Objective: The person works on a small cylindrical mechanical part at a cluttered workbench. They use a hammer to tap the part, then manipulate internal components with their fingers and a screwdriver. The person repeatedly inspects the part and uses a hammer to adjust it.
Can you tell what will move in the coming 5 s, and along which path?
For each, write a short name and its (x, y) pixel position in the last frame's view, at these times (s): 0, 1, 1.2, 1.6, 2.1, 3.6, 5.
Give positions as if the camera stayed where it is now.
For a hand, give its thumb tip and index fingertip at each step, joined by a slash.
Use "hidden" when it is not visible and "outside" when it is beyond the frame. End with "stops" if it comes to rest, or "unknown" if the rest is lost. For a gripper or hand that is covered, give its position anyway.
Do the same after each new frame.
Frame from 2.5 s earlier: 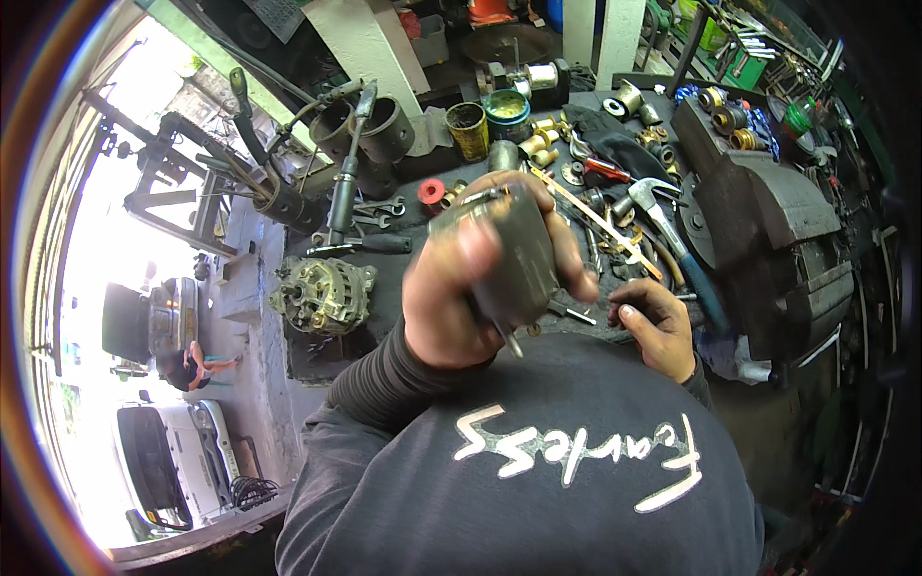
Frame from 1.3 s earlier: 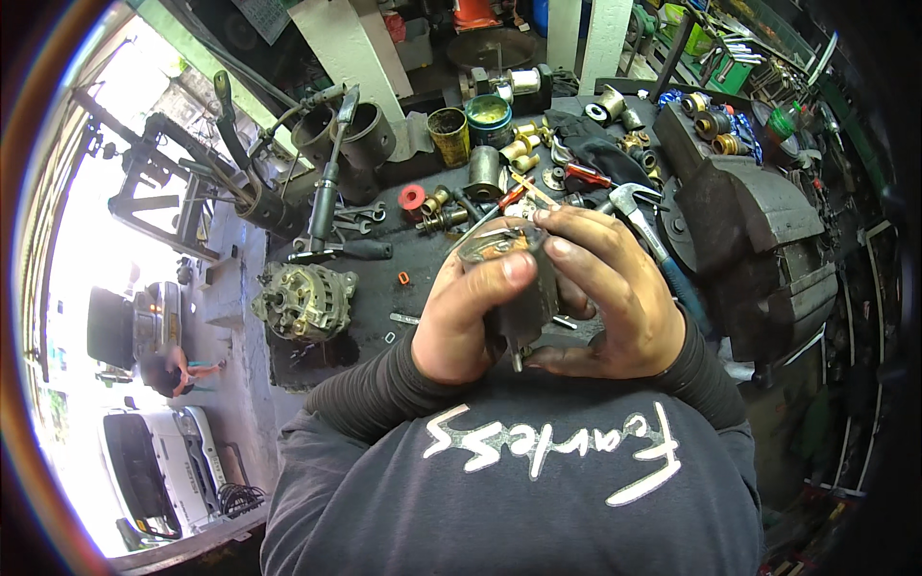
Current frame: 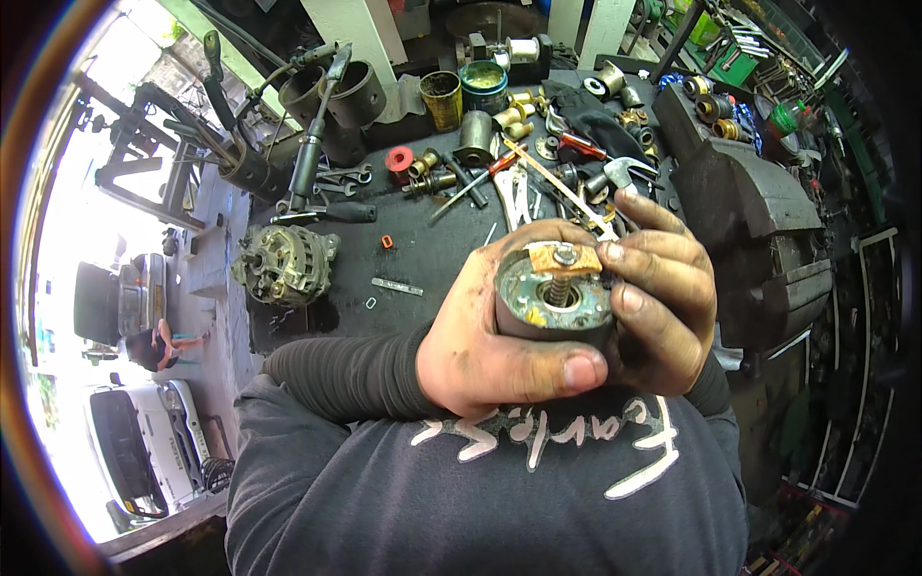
cylindrical metal starter solenoid: (555, 305) (554, 289) (569, 294) (578, 292) stops
left hand: (595, 376)/(606, 257) (588, 329)/(567, 211) (603, 356)/(584, 221) (638, 353)/(603, 221) (629, 353)/(597, 231) (624, 381)/(585, 231) (600, 386)/(568, 195)
right hand: (575, 311)/(600, 295) (559, 345)/(617, 265) (586, 352)/(632, 273) (560, 333)/(630, 283) (560, 331)/(632, 283) (629, 358)/(652, 282) (618, 352)/(649, 307)

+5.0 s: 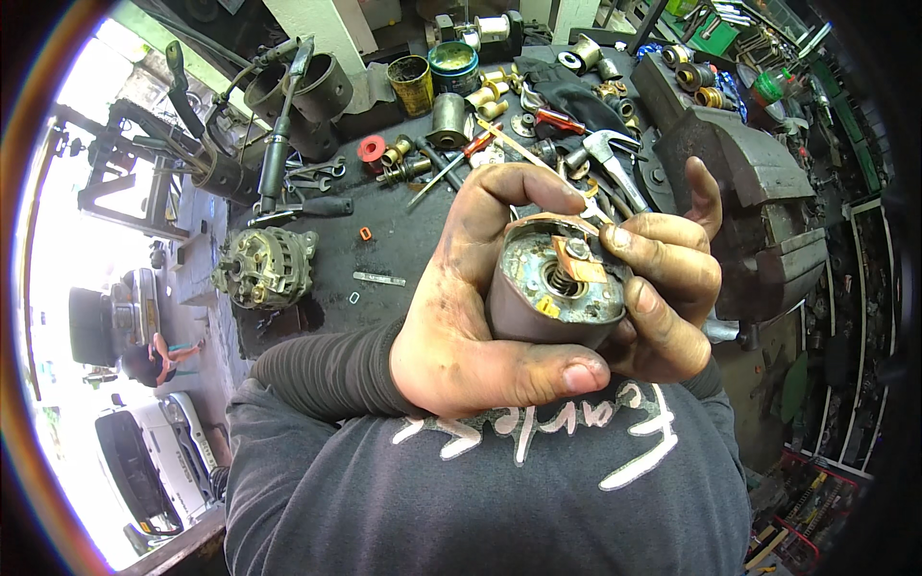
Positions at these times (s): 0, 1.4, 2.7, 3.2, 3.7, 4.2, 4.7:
cylindrical metal starter solenoid: (556, 288) (557, 318) (515, 239) (508, 218) (493, 181) (497, 185) (499, 197)
left hand: (581, 387)/(538, 172) (571, 419)/(542, 282) (527, 205)/(501, 184) (496, 185)/(488, 173) (508, 184)/(499, 164) (511, 190)/(494, 172) (510, 217)/(492, 183)
right hand: (602, 344)/(634, 295) (549, 308)/(623, 328) (509, 299)/(551, 186) (487, 251)/(520, 170) (481, 238)/(523, 146) (485, 225)/(527, 151) (494, 223)/(527, 167)

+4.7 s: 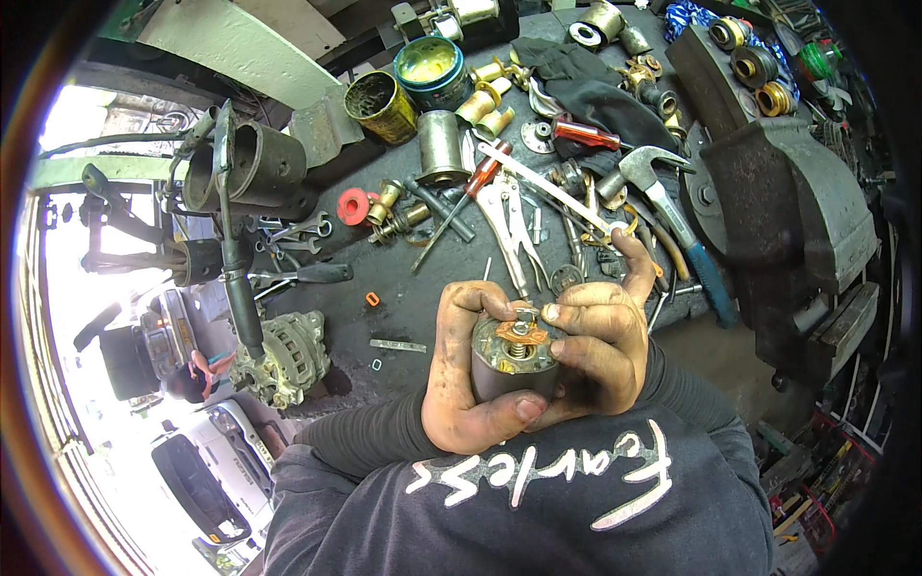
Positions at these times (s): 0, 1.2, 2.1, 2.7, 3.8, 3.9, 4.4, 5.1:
cylindrical metal starter solenoid: (516, 360) (529, 337) (549, 470) (558, 525) (524, 504) (528, 501) (528, 464) (552, 436)
left hand: (530, 399)/(507, 309) (547, 385)/(531, 271) (579, 478)/(585, 439) (579, 521)/(595, 512) (557, 546)/(562, 454) (566, 537)/(560, 455) (558, 558)/(574, 495) (579, 488)/(548, 410)
right hand: (512, 386)/(552, 342) (529, 366)/(551, 336) (587, 449)/(691, 398) (649, 407)/(669, 393) (595, 419)/(590, 400) (579, 424)/(565, 402) (553, 440)/(529, 428) (648, 428)/(616, 410)

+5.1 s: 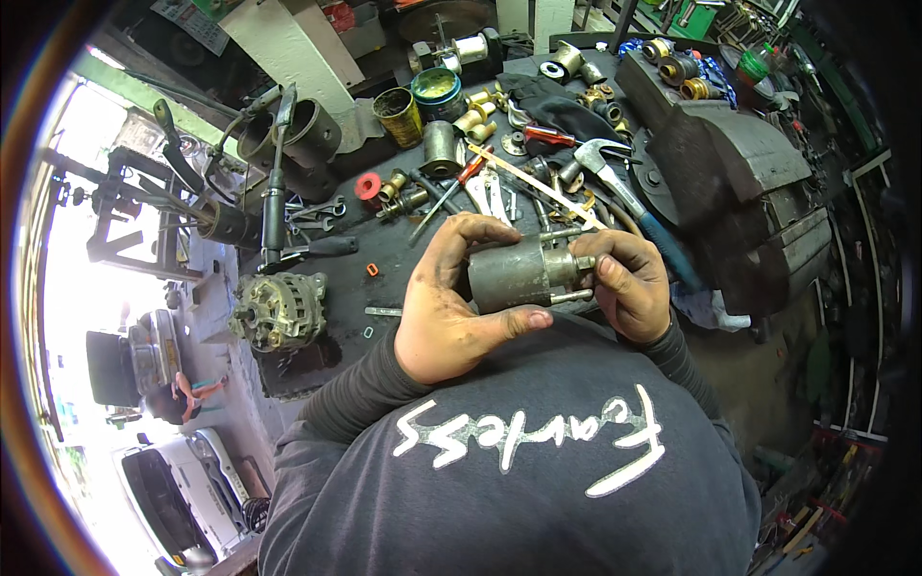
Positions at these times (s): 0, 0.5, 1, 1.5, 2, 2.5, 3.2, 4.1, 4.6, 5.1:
cylindrical metal starter solenoid: (521, 274) (549, 298) (755, 256) (792, 209) (787, 187) (788, 193) (789, 202) (792, 194) (792, 191) (799, 187)
left hand: (554, 327)/(513, 231) (561, 347)/(545, 244) (764, 284)/(768, 187) (802, 197)/(759, 135) (798, 190)/(749, 129) (817, 209)/(782, 166) (808, 229)/(779, 175) (801, 209)/(785, 173) stops
right hand: (601, 260)/(576, 270) (642, 290)/(618, 249) (717, 308)/(785, 223) (791, 219)/(789, 183) (790, 211)/(788, 177) (784, 235)/(789, 125) (788, 245)/(789, 132) (800, 180)/(797, 166) (798, 183)/(791, 169) (802, 186)/(790, 169)

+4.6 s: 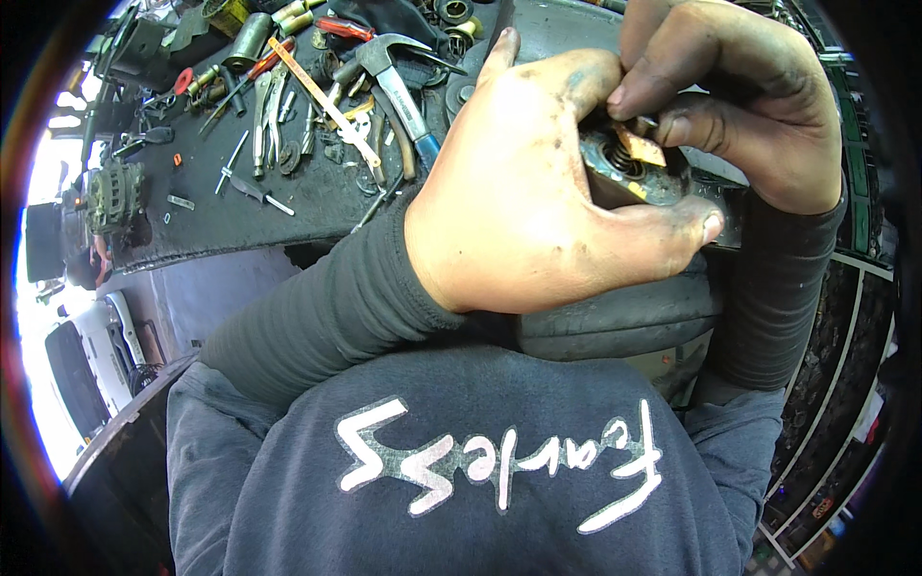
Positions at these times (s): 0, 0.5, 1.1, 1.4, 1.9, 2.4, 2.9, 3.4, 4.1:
cylindrical metal starter solenoid: (634, 164) (666, 165) (665, 164) (662, 165) (647, 167) (632, 174) (633, 173) (621, 180) (615, 176)
left hand: (667, 230)/(651, 111) (670, 237)/(665, 123) (671, 229)/(666, 116) (673, 232)/(671, 118) (656, 227)/(654, 106) (651, 236)/(651, 111) (656, 236)/(655, 104) (644, 242)/(638, 117) (667, 241)/(640, 126)
right hand: (644, 144)/(629, 98) (660, 158)/(637, 105) (654, 150)/(635, 104) (638, 141)/(636, 104) (644, 159)/(660, 130) (632, 166)/(643, 122) (645, 167)/(653, 118) (622, 165)/(624, 102) (634, 151)/(624, 110)

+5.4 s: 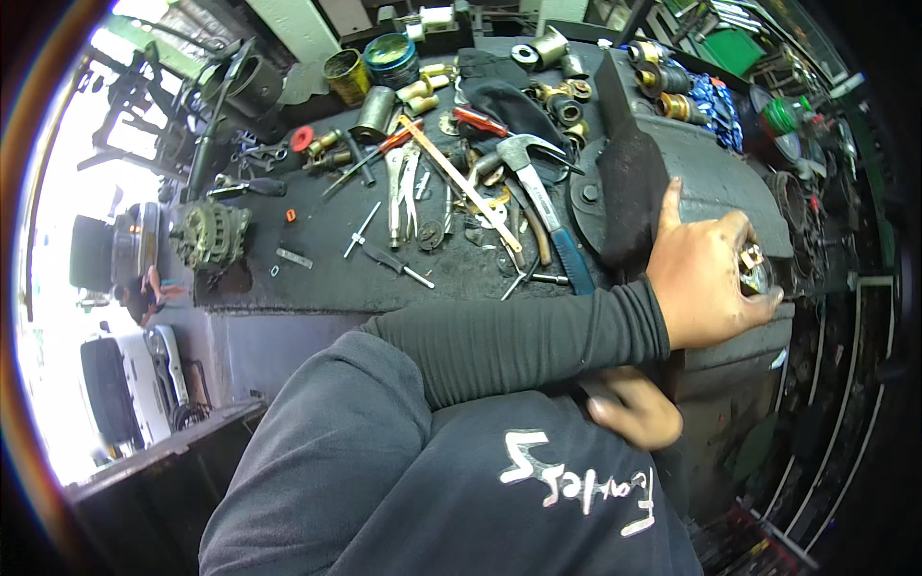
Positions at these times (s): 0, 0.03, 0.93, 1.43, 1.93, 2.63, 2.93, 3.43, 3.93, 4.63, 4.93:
cylindrical metal starter solenoid: (753, 269) (756, 270) (738, 261) (739, 254) (741, 256) (739, 253) (737, 255) (728, 242) (737, 248) (740, 259) (747, 277)
claw hammer with blue handle: (547, 213) (547, 213) (547, 282) (667, 510) (872, 314) (898, 254) (886, 241) (869, 290) (844, 321) (833, 309) (827, 311)
left hand: (769, 307)/(743, 252) (770, 306)/(742, 251) (768, 294)/(738, 248) (769, 287)/(736, 235) (766, 285)/(739, 241) (762, 285)/(741, 236) (761, 284)/(742, 238) (770, 260)/(733, 224) (781, 265)/(748, 226) (778, 277)/(748, 235) (780, 312)/(754, 246)
right hand: (598, 412)/(584, 386) (579, 381)/(571, 351) (537, 302)/(547, 278) (655, 498)/(676, 478) (862, 298)/(869, 248) unknown

